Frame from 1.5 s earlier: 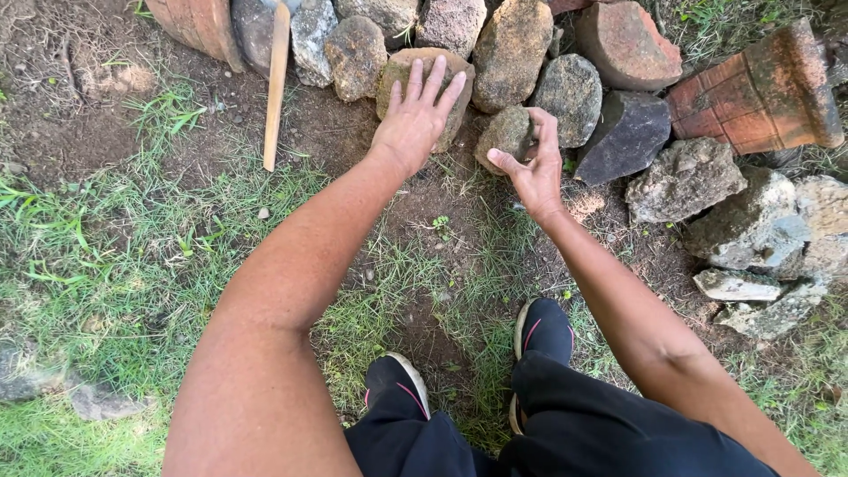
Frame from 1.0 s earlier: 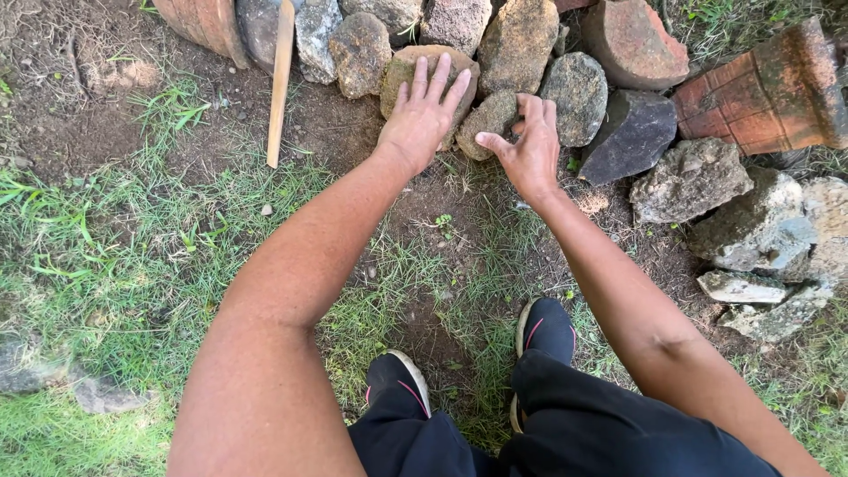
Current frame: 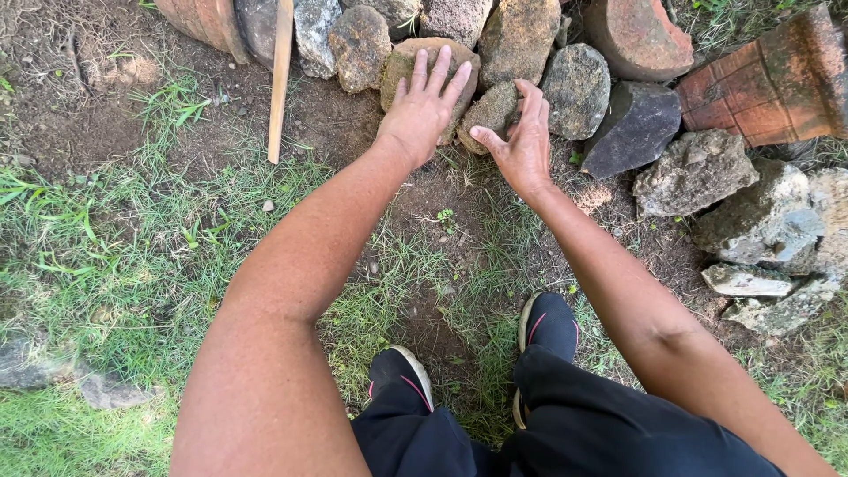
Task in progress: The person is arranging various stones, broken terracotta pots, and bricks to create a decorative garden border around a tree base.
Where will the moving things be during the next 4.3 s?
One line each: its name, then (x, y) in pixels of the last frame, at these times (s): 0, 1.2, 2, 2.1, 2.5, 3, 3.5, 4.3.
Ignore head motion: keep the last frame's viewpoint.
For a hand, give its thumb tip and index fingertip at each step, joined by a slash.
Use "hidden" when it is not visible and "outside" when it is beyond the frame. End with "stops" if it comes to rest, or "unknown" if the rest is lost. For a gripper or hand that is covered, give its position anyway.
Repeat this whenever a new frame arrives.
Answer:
small oblong brown stone: (490, 117) (488, 120) (507, 129) stops
flat wooden stick: (280, 78) (280, 78) (280, 78) (280, 78) (275, 77) (268, 75) (257, 64) (257, 86)
left hand: (417, 132)/(467, 61) (364, 125)/(399, 54) (434, 140)/(500, 98) (411, 131)/(479, 91) (280, 108)/(297, 32) (288, 186)/(289, 153) (246, 176)/(249, 159) (268, 188)/(266, 148)
right hand: (469, 133)/(520, 76) (468, 142)/(525, 89) (537, 175)/(561, 130) (526, 175)/(546, 127) (506, 142)/(516, 103) (446, 130)/(444, 85) (444, 130)/(437, 94) (429, 143)/(424, 101)

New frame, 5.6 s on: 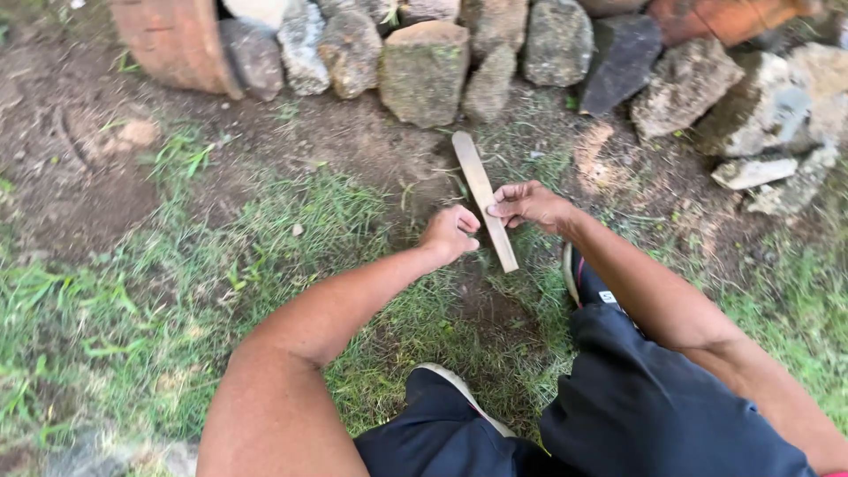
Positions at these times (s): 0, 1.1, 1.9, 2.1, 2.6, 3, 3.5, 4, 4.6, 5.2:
flat wooden stick: (484, 201) (740, 196) (749, 250) stops
left hand: (476, 246)/(475, 228) (514, 180)/(532, 153) (466, 126)/(497, 93) (439, 135)/(469, 104) (326, 173)/(336, 145) (334, 182)/(349, 156) (308, 198)/(330, 176) (313, 193)/(328, 181) (396, 172)/(427, 143) (361, 180)/(372, 174)
right hand: (491, 209)/(491, 209) (721, 237)/(741, 219) (646, 175)/(654, 154) (572, 158)/(575, 126) (556, 148)/(549, 137) (469, 156)/(460, 138) (406, 190)/(394, 178) (401, 214)/(388, 212) (499, 149)/(490, 144) (441, 174)/(432, 174)

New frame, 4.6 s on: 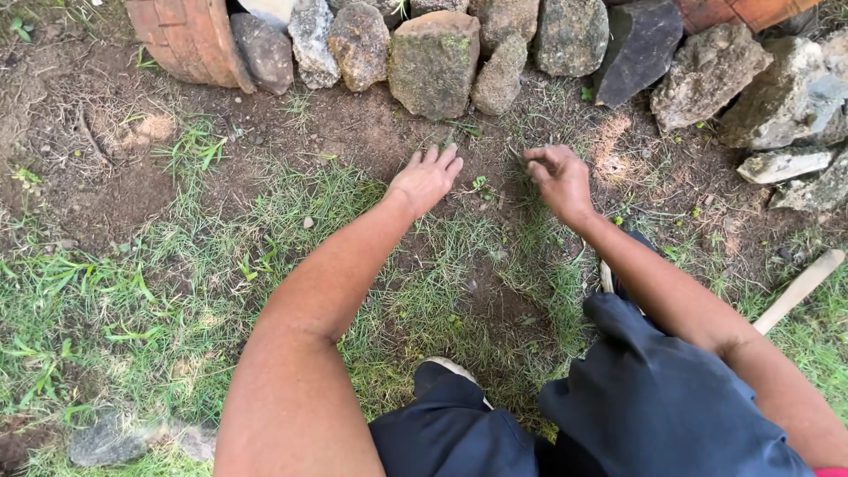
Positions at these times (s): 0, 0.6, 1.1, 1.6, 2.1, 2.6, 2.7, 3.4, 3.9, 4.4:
left hand: (426, 185)/(459, 156) (388, 190)/(399, 184) (377, 192)/(386, 182) (323, 227)/(333, 217) (305, 258)/(306, 245) (282, 177)/(297, 111) (277, 148)/(299, 77) (365, 63)/(292, 5) stops
right hand: (534, 164)/(525, 159) (473, 191)/(464, 190) (395, 244)/(387, 240) (395, 219)/(397, 219) (351, 184)/(351, 190) (361, 52)/outside (361, 48)/outside (368, 42)/outside (369, 31)/outside (370, 28)/outside

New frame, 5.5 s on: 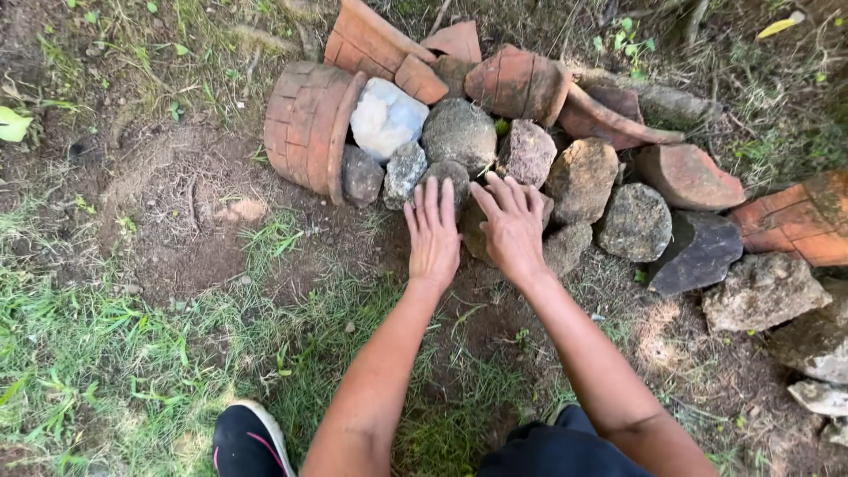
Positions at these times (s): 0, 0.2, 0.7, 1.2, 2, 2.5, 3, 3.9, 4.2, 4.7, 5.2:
left hand: (458, 233)/(441, 180) (435, 229)/(450, 177) (378, 191)/(417, 175) (360, 152)/(391, 121) (395, 170)/(424, 139) (409, 164)/(427, 138) (401, 159)/(425, 133) (389, 155)/(422, 130) (398, 149)/(427, 124) (396, 143)/(428, 116) (396, 145)/(424, 116)
right hand: (484, 222)/(481, 182) (484, 222)/(471, 189) (485, 217)/(467, 178) (499, 222)/(472, 174) (455, 192)/(437, 146) (445, 185)/(438, 144) (430, 190)/(427, 146) (401, 185)/(408, 132) (416, 161)/(438, 101) (417, 147)/(439, 93) (414, 122)/(424, 81)

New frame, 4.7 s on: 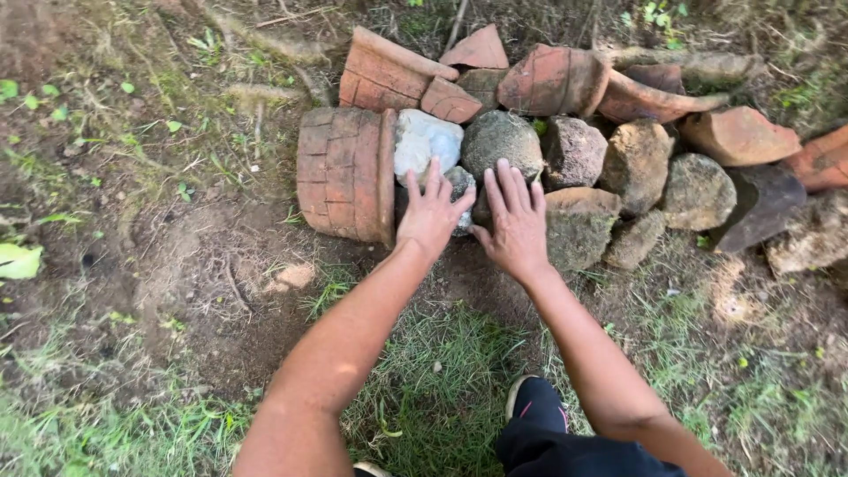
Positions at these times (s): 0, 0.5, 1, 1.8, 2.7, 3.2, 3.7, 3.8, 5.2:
curved brick-patterned terracotta pot half: (346, 175) (346, 175) (346, 175) (346, 175) (346, 175) (346, 175) (350, 174) (348, 178) (299, 171)
small dark gray stone: (401, 203) (401, 203) (401, 203) (401, 203) (401, 203) (401, 203) (401, 203) (401, 203) (389, 215)
left hand: (442, 221)/(472, 186) (443, 223)/(469, 187) (439, 219)/(442, 166) (450, 201)/(450, 162) (452, 232)/(455, 174) (374, 201)/(421, 166) (363, 201)/(393, 158) (365, 197)/(392, 164) (306, 166)/(304, 98)
right hand: (472, 228)/(491, 170) (467, 205)/(472, 159) (465, 200)/(472, 157) (474, 208)/(478, 165) (472, 212)/(479, 173) (445, 223)/(456, 180) (429, 245)/(425, 201) (422, 239)/(421, 204) (390, 232)/(387, 209)

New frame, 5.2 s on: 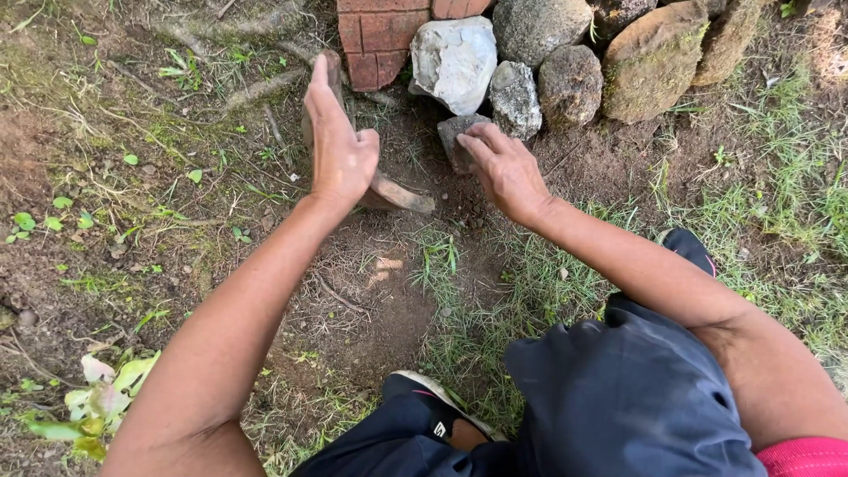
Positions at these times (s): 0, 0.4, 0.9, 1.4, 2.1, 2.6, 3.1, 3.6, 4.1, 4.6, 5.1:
curved brick-patterned terracotta pot half: (347, 146) (340, 151) (376, 139) (396, 138) (371, 123) (364, 124) (385, 120) (402, 114) (385, 91) (360, 94) (330, 78)
small dark gray stone: (462, 142) (461, 142) (467, 140) (467, 140) (469, 148) (466, 150) (492, 145) (492, 145) (486, 120) (468, 119) (464, 111)
left hand: (355, 137)/(314, 55) (345, 138)/(305, 55) (421, 154)/(403, 63) (345, 138)/(329, 117) (332, 130)/(326, 111) (299, 114)/(277, 57) (451, 115)/(465, 100) (460, 145)/(470, 120) (433, 131)/(456, 108) (404, 130)/(428, 116) (350, 138)/(368, 126)
right hand: (476, 160)/(461, 136) (469, 166)/(460, 136) (419, 216)/(423, 181) (445, 190)/(433, 158) (464, 141)/(452, 142) (475, 185)/(495, 124) (516, 177)/(526, 151) (465, 226)/(472, 202) (471, 162)/(513, 89) (449, 158)/(498, 87) (445, 149)/(496, 80)

